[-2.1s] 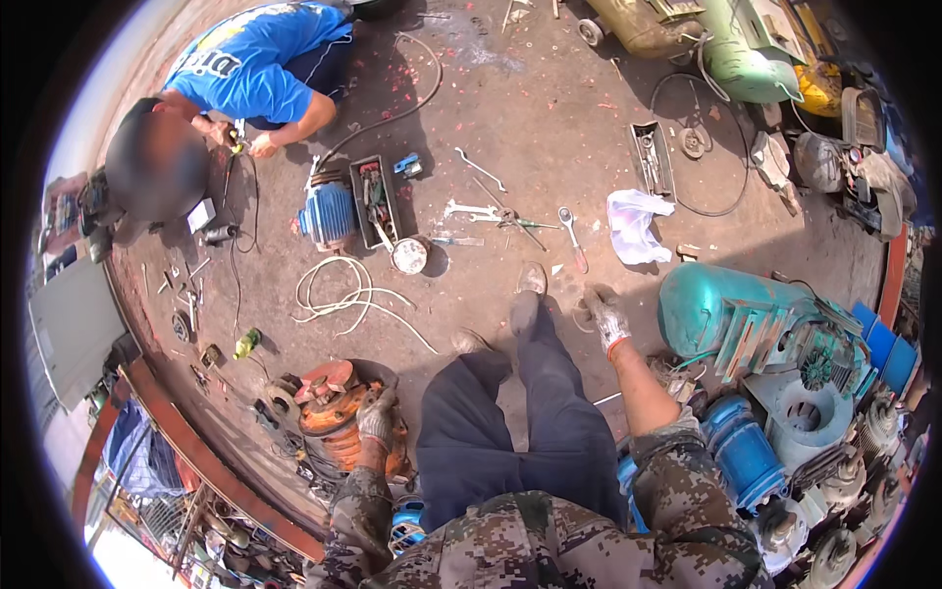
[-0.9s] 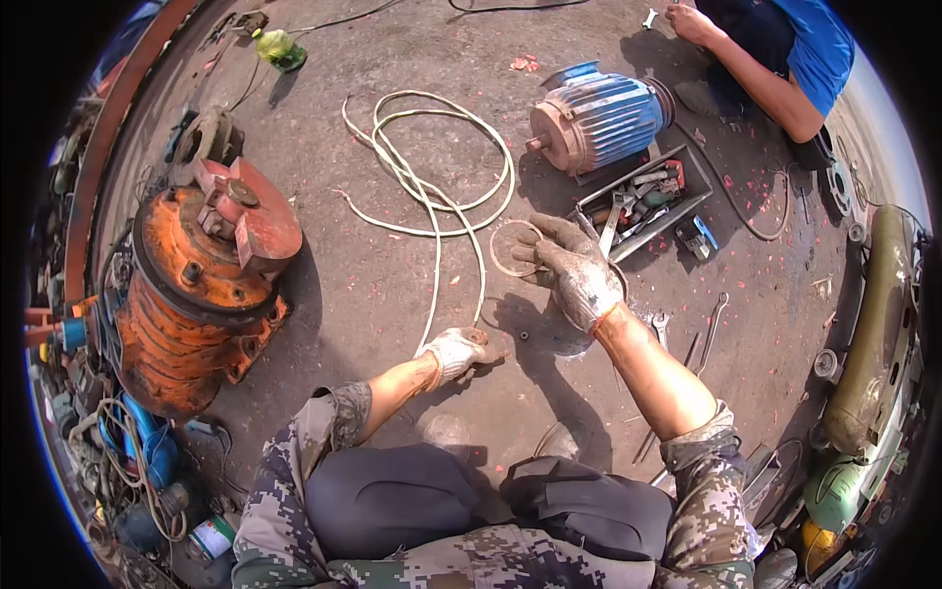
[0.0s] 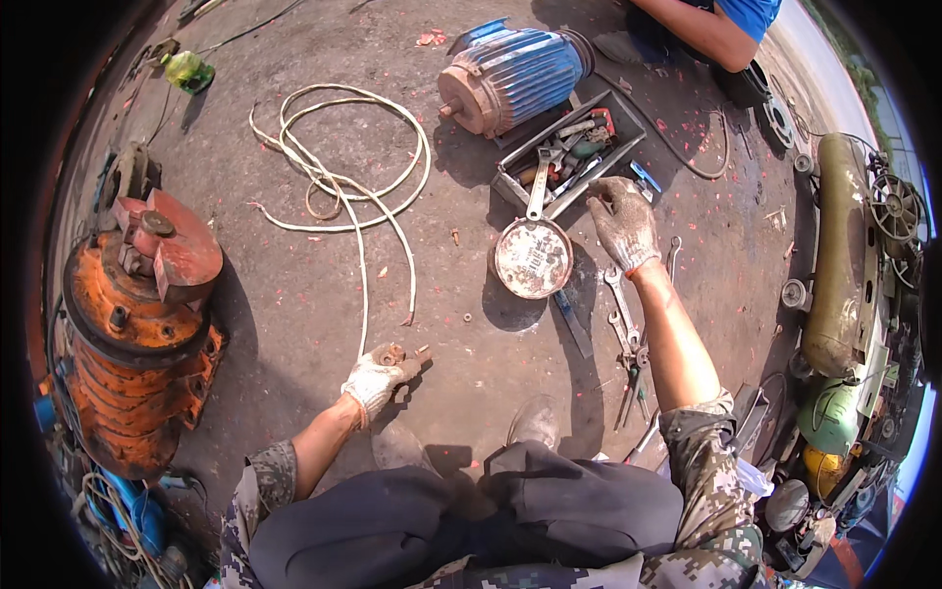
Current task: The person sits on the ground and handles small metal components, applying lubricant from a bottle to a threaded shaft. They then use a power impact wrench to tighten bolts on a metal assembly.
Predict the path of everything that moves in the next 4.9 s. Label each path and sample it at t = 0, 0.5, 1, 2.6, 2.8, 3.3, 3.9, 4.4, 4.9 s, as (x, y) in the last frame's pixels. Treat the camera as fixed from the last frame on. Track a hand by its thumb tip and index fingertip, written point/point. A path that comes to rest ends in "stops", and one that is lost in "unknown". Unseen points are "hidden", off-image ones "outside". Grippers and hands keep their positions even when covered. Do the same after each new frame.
thin metal ring: (324, 199) (324, 199) (324, 199) (171, 219) (169, 218) (238, 182) stops
rusty hex bolt: (412, 358) hidden hidden (343, 314) (343, 314) (358, 293) (340, 283) stops
rusty hex bolt: (390, 355) hidden hidden (364, 378) stops
left hand: (429, 360)/(405, 367) (423, 370)/(406, 372) (386, 368)/(383, 351) (86, 302)/(82, 290) (84, 307)/(81, 294) (80, 303)/(76, 290) (82, 297)/(79, 286) (78, 300)/(74, 289) (83, 290)/(80, 281)
right hand: (591, 203)/(589, 188) (572, 214)/(558, 198) (578, 183)/(563, 165) (157, 226)/(164, 210) (174, 230)/(182, 210) (375, 302)/(375, 297) (432, 345)/(405, 331) (525, 315)/(519, 309) (574, 163)/(572, 156)

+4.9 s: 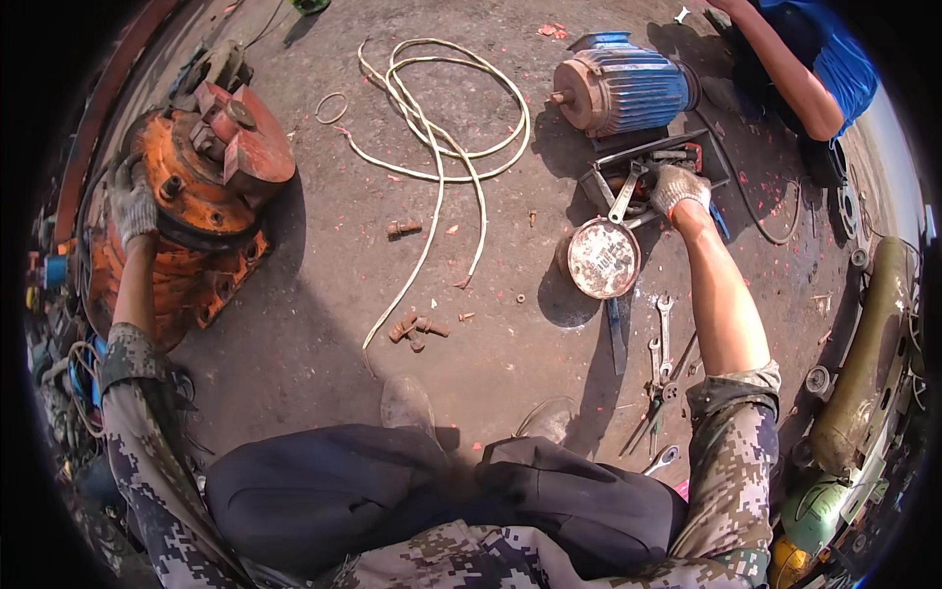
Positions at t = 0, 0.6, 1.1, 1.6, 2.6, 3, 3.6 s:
rusty hex bolt: (405, 230) (405, 230) (436, 242) (474, 269) (475, 260) (482, 276) (475, 262)
round threading die: hidden (666, 187) (514, 253) (503, 260) (513, 254) (510, 270) (508, 253)
left hand: (137, 163)/(137, 155) (382, 266)/(381, 230) (432, 252)/(446, 238) (454, 276)/(469, 279) (469, 281)/(473, 261) (464, 284)/(476, 276) (468, 284)/(475, 255)
right hand: (656, 185)/(655, 178) (667, 194)/(673, 192) (517, 276)/(511, 236) (502, 290)/(494, 242) (505, 286)/(506, 239) (504, 301)/(503, 255) (504, 278)/(504, 238)

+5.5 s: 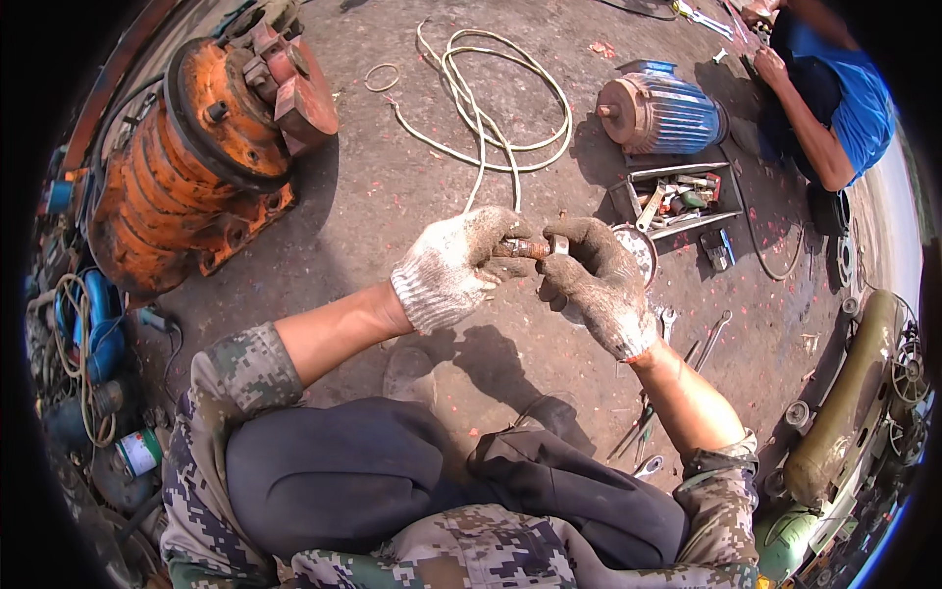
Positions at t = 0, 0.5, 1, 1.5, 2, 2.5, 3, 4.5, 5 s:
rusty hex bolt: (521, 247) (530, 248) (533, 252) (522, 230) (534, 257) (537, 267) (545, 264) hidden hidden
round threading die: (558, 247) (562, 254) (572, 259) (598, 242) (581, 261) (578, 268) (581, 265) (534, 220) (527, 245)
left hand: (523, 276)/(530, 238) (530, 255)/(531, 243) (535, 279)/(538, 245) (521, 258)/(519, 216) (535, 281)/(537, 243) (534, 289)/(537, 245) (537, 285)/(553, 252) (522, 215)/(523, 214) (518, 258)/(520, 246)
right hand: (547, 256)/(545, 243) (545, 276)/(555, 231) (550, 284)/(559, 231) (595, 273)/(581, 210) (561, 297)/(563, 224) (550, 301)/(563, 238) (558, 290)/(564, 243) (532, 232)/(550, 221) (506, 283)/(515, 265)

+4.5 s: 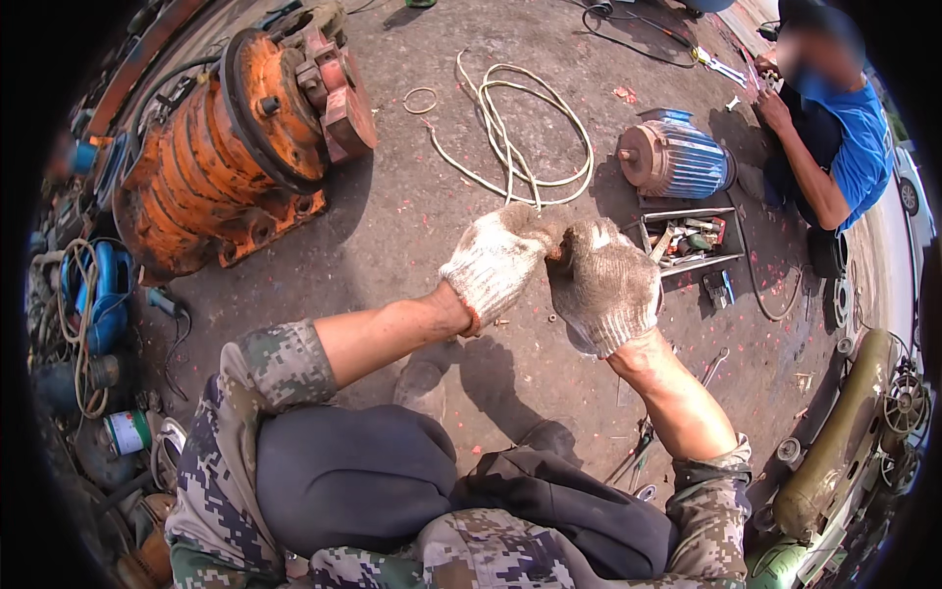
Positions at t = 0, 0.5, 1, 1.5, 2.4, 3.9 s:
round threading die: (559, 250) (550, 274) (541, 294) (533, 312) (526, 266) hidden
left hand: (552, 244)/(552, 244) (542, 283)/(544, 273) (533, 265)/(527, 262) (532, 304)/(534, 291) (532, 253)/(520, 263) (495, 314)/(495, 334)
right hand: (557, 261)/(574, 252) (527, 306)/(536, 291) (537, 296)/(547, 282) (522, 342)/(516, 327) (537, 284)/(547, 270) (520, 325)/(521, 316)

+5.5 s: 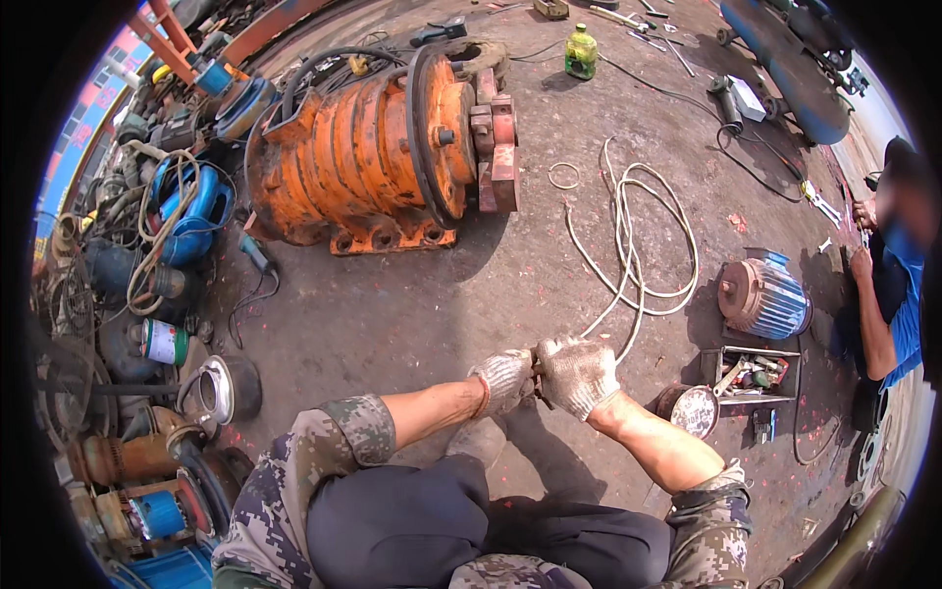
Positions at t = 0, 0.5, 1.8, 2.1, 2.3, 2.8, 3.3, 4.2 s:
rusty hex bolt: hidden (598, 338) (619, 395) (609, 399) stops
round threading die: (536, 371) (616, 340) (632, 406) (623, 406) stops
green plastic oil bottle: (581, 53) (581, 53) hidden hidden (670, 221) (565, 375) (588, 447) (582, 436)
left hand: (533, 363)/(537, 376) (587, 337)/(574, 329) unknown
right hand: (536, 375)/(551, 360) (588, 372)/(587, 345) (619, 390)/(619, 403) (628, 358)/(666, 333) (660, 319)/(727, 272) (574, 414)/(598, 361) (596, 465)/(615, 436) (595, 451)/(606, 431)

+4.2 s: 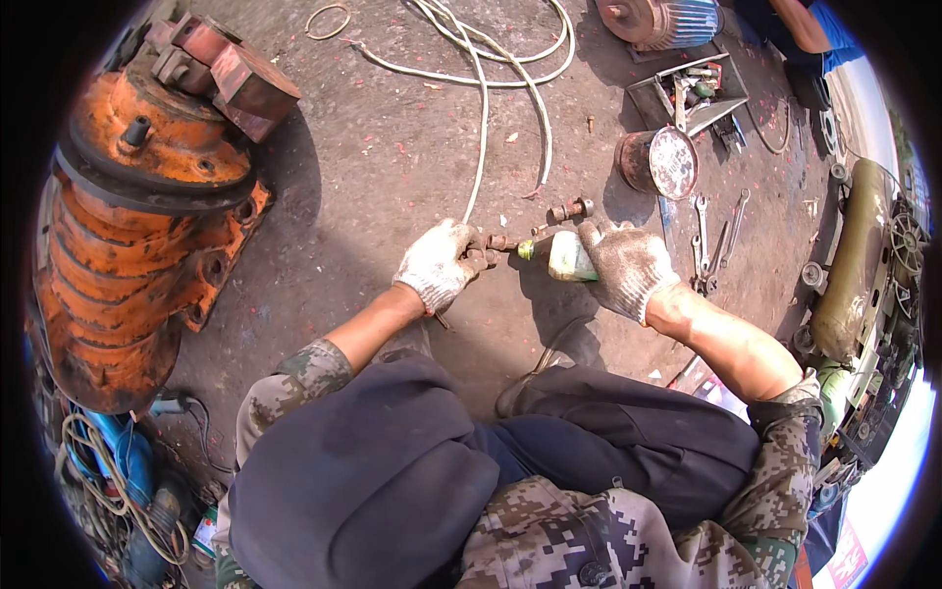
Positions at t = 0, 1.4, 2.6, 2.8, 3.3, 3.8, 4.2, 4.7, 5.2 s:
green plastic oil bottle: (568, 256) (552, 254) (518, 249) (531, 223) (530, 206) (549, 221) (561, 217) (562, 208) (592, 218)
rusty hex bolt: (500, 243) (478, 208) (478, 208) (478, 208) (473, 202) (485, 206) (491, 195) (488, 204) (478, 207)
rusty hex bolt: hidden (479, 240) (475, 237) (472, 233) (498, 242) stops
left hand: (478, 257)/(471, 251) (476, 259)/(466, 238) (469, 249)/(464, 239) (462, 236)/(459, 225) (469, 211)/(462, 202) (485, 217)/(484, 197) (491, 206)/(495, 189) (494, 196)/(499, 183) (484, 198)/(483, 197)
right hand: (601, 269)/(595, 240) (588, 270)/(586, 240) (562, 260)/(558, 235) (568, 242)/(571, 219) (566, 226)/(569, 190) (572, 245)/(578, 203) (574, 246)/(582, 196) (577, 237)/(585, 183) (608, 247)/(615, 202)

